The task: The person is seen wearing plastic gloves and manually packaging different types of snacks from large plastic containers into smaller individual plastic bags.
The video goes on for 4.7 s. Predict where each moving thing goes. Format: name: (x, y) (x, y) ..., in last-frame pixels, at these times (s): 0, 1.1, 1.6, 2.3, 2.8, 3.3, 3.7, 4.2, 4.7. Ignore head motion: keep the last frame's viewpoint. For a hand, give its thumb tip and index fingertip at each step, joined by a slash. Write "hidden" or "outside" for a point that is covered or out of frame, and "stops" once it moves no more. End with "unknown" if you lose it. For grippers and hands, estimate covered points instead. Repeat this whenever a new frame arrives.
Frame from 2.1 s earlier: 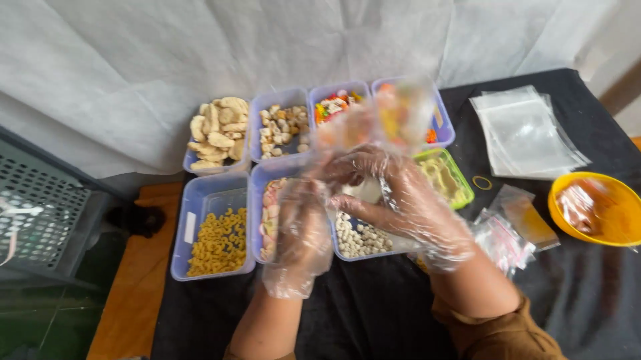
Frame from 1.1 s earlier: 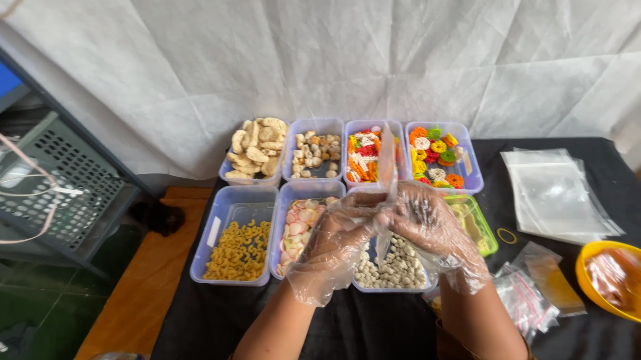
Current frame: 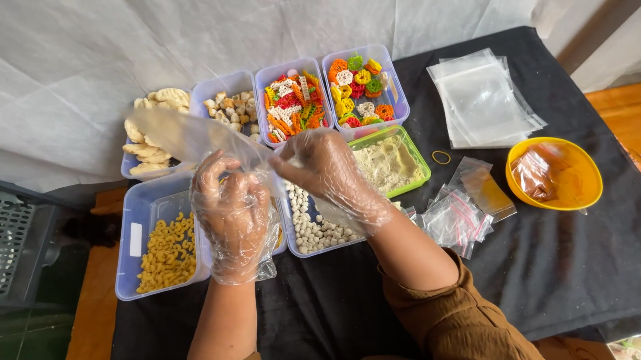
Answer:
clear plastic zip bag: (205, 142) (69, 189) (54, 194) (35, 191) (71, 176) (210, 141) (200, 132) (183, 150) (224, 155)
left hand: (251, 177)/(249, 193) (70, 205)/(79, 222) (44, 218)/(31, 200) (44, 219)/(28, 201) (73, 203)/(62, 194) (259, 190)/(245, 190) (250, 190)/(244, 186) (266, 176)/(265, 172) (278, 193)/(262, 182)
right hand: (271, 159)/(280, 160) (315, 202)/(300, 190) (346, 181)/(343, 190) (289, 181)/(300, 199) (296, 255)/(294, 256) (238, 198)/(231, 141) (295, 155)/(287, 160) (259, 186)/(244, 178) (254, 184)/(246, 157)

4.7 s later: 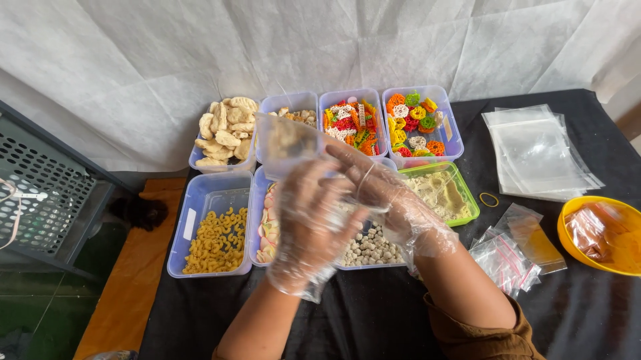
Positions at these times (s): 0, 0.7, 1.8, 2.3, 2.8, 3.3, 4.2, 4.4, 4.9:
clear plastic zip bag: (316, 160) (319, 160) (325, 177) (320, 184) (321, 194) (362, 228) (354, 270) (309, 254) (226, 350)
left hand: (359, 201)/(344, 189) (221, 163)/(259, 149) (268, 185)/(268, 174) (252, 184)/(259, 182) (254, 181)/(263, 189) (238, 190)/(258, 165) (382, 255)/(386, 227) (310, 235)/(318, 197) (230, 319)/(226, 288)
right hand: (337, 190)/(329, 166) (380, 186)/(350, 147) (372, 189)/(366, 173) (389, 189)/(405, 201) (358, 185)/(339, 182) (391, 176)/(372, 182) (396, 221)/(386, 216) (426, 168)/(422, 161) (313, 249)/(304, 239)

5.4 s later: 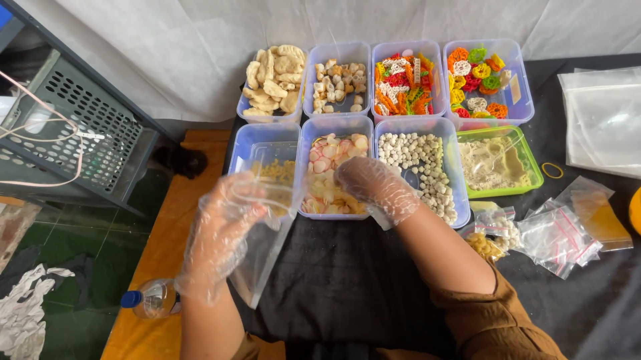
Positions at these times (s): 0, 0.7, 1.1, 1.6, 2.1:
clear plastic zip bag: (262, 238) (296, 226) (291, 226) (283, 229) (284, 229)
round pink-edged cracker: hidden (341, 160) (302, 211) (260, 245) (260, 245)
left hand: (273, 210)/(259, 179) (309, 198)/(306, 174) (303, 193)/(304, 178) (291, 192)/(299, 177) (291, 193)/(300, 180)
right hand: (346, 180)/(346, 183) (344, 158)/(334, 152) (336, 167)/(325, 156) (353, 169)/(351, 176) (340, 160)/(335, 155)

